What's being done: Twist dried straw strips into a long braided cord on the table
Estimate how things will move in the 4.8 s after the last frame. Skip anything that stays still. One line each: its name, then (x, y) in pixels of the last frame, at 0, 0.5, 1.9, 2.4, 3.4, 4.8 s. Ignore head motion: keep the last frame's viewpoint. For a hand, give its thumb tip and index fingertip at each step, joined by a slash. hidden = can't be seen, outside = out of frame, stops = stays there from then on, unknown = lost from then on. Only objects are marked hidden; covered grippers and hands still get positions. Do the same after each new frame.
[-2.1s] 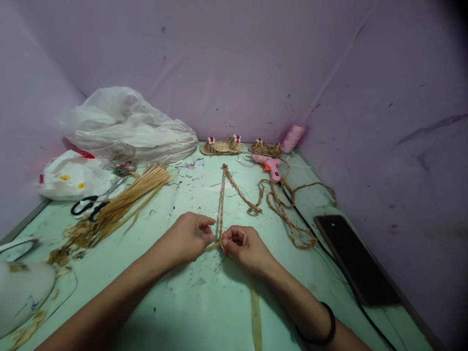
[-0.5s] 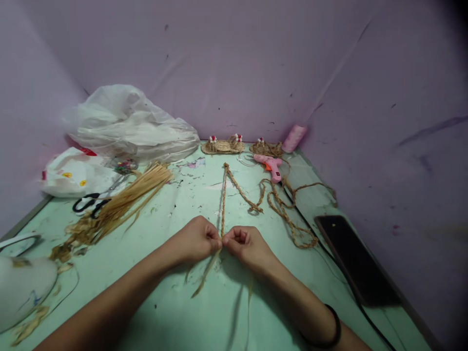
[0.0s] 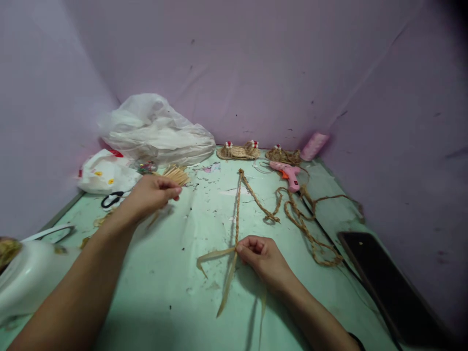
dried straw strip: hidden hidden (210, 225) (226, 250) (233, 290) (251, 290)
left hand: (181, 194)/(179, 195) (168, 192)/(169, 195) (206, 229)/(204, 234) (227, 251)/(218, 258) (243, 255)/(231, 254) (232, 254)/(228, 260)

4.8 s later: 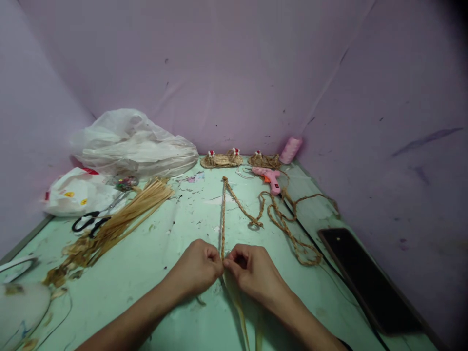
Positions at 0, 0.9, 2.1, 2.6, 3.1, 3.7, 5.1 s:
braided straw cord: (223, 222) (223, 225) (221, 239) (221, 238) (223, 240) (220, 240) (213, 236)
dried straw strip: (237, 304) (233, 311) outside outside outside outside (207, 329)
left hand: (217, 268)/(212, 275) (222, 269)/(221, 276) (228, 294)/(224, 287) (224, 279)/(219, 283) (221, 282)/(220, 283) (224, 280)/(220, 284) (215, 279)/(221, 286)
right hand: (227, 262)/(227, 270) (232, 250)/(227, 251) (219, 272)/(223, 273) (217, 278)/(222, 277) (227, 283)/(226, 293) (227, 272)/(231, 283) (185, 181)/(186, 186)

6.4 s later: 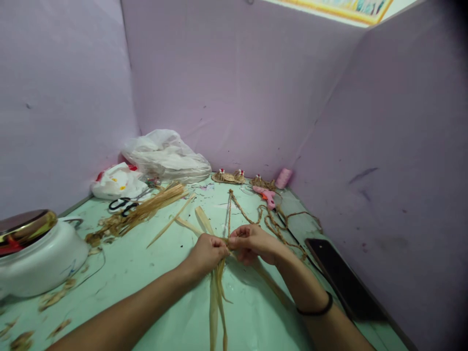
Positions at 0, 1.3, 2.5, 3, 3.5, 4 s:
braided straw cord: (230, 216) (224, 227) (223, 224) (227, 221) (233, 220) (233, 220)
wide pale straw strip: (207, 225) (181, 201) (172, 195) stops
dried straw strip: (187, 225) hidden (184, 214) (249, 245) (246, 240) (250, 258)
left hand: (228, 253)/(224, 259) (222, 260)/(229, 262) (222, 258)/(229, 261) (226, 254)/(227, 260) (234, 251)/(230, 257) (235, 249)/(231, 255)
right hand: (229, 241)/(232, 242) (179, 207)/(187, 211) (207, 204)/(215, 206) (257, 234)/(256, 234) (241, 241)/(238, 243) (240, 245)/(241, 245)

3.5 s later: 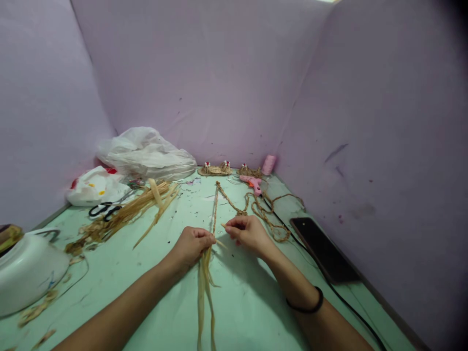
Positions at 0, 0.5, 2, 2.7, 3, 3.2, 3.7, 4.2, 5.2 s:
dried straw strip: (201, 297) (202, 294) (202, 293) (202, 295) (202, 295) (202, 295) (179, 279) (251, 284) (237, 282)
dried straw strip: (228, 228) (230, 244) (227, 243) (237, 264) (226, 277) (227, 277) (220, 275) (232, 274) (222, 259)
left hand: (219, 240)/(215, 246) (219, 238)/(216, 244) (218, 238)/(215, 244) (220, 239)/(218, 245) (219, 239)/(216, 246) (216, 239)/(213, 248) (210, 244)/(205, 256) (211, 234)/(209, 243) (213, 241)/(213, 244)
right hand: (226, 230)/(224, 232) (223, 234)/(225, 234) (221, 234)/(221, 236) (215, 241)/(217, 241) stops

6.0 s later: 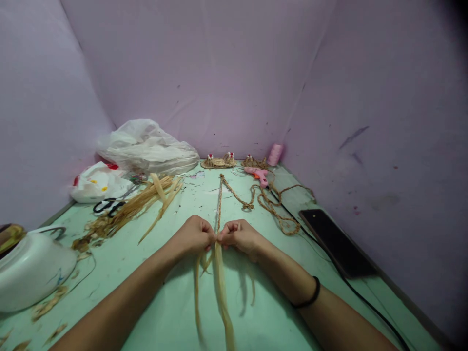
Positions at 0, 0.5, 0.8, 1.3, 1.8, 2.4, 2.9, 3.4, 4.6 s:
dried straw strip: (221, 291) (212, 302) (206, 310) (247, 293) (252, 318) (203, 299) (183, 286) hidden (211, 291)
dried straw strip: (205, 261) (218, 268) (227, 272) hidden hidden hidden hidden hidden hidden
right hand: (220, 241)/(223, 240) (220, 238)/(222, 238) (221, 240)/(223, 239) (224, 242)/(222, 243) (227, 248)/(225, 255) (225, 236)/(225, 238) (226, 241)/(226, 243) (221, 240)/(224, 240) (229, 250)/(227, 256)

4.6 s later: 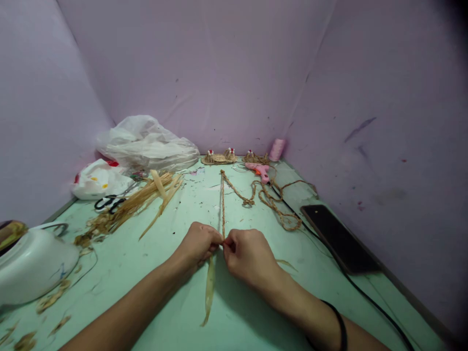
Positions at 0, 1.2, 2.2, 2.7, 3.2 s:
dried straw strip: (210, 286) (259, 285) (236, 292) (249, 301) (239, 286)
left hand: (222, 242)/(219, 245) (219, 249)/(218, 260) (222, 244)/(220, 248) stops
right hand: (228, 246)/(227, 252) (226, 244)/(224, 245) (228, 242)/(223, 245) (225, 251)/(225, 258) (240, 225)/(242, 233)

